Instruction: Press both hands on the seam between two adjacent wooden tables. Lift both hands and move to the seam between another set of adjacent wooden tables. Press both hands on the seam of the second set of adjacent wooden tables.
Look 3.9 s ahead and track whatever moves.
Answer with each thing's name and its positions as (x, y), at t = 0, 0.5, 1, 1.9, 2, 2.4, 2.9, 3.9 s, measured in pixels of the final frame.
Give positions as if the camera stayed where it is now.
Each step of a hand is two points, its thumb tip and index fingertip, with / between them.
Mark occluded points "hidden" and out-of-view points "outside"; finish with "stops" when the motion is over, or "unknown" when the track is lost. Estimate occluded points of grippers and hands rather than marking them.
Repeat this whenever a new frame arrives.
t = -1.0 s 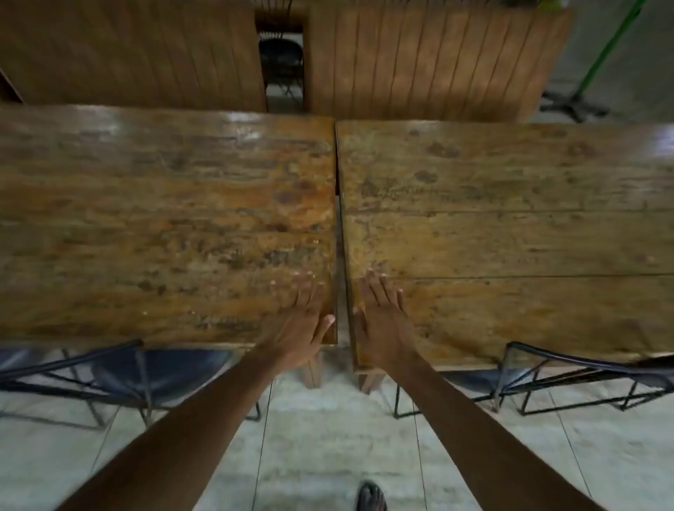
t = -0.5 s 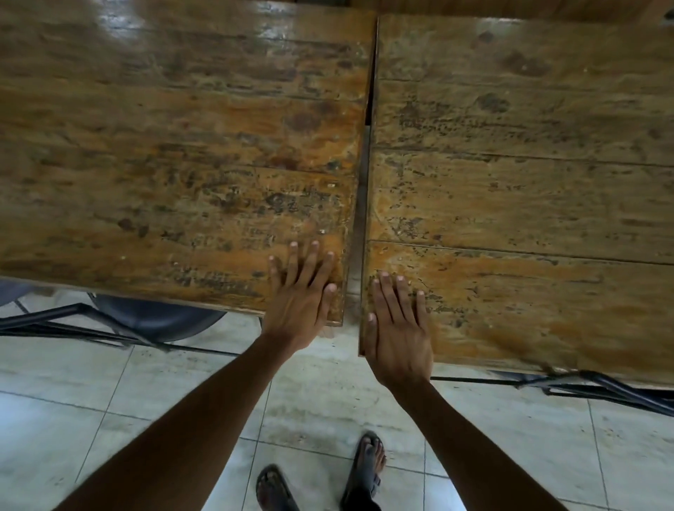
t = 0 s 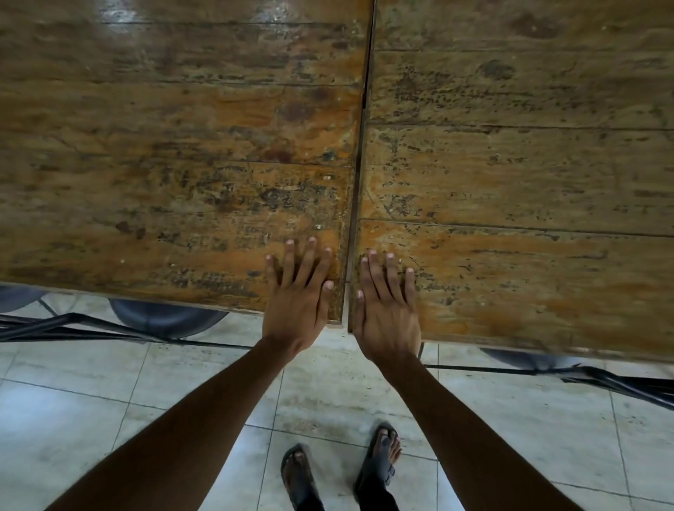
olive-brown wooden plank table: (532, 169) (556, 150) (431, 124) hidden hidden hidden hidden hidden
left hand: (327, 282)/(324, 250) (330, 280)/(326, 247) (45, 260)/(31, 202) outside outside outside outside outside
right hand: (361, 293)/(370, 259) (353, 278)/(361, 247) (104, 241)/(126, 193) outside outside outside outside outside

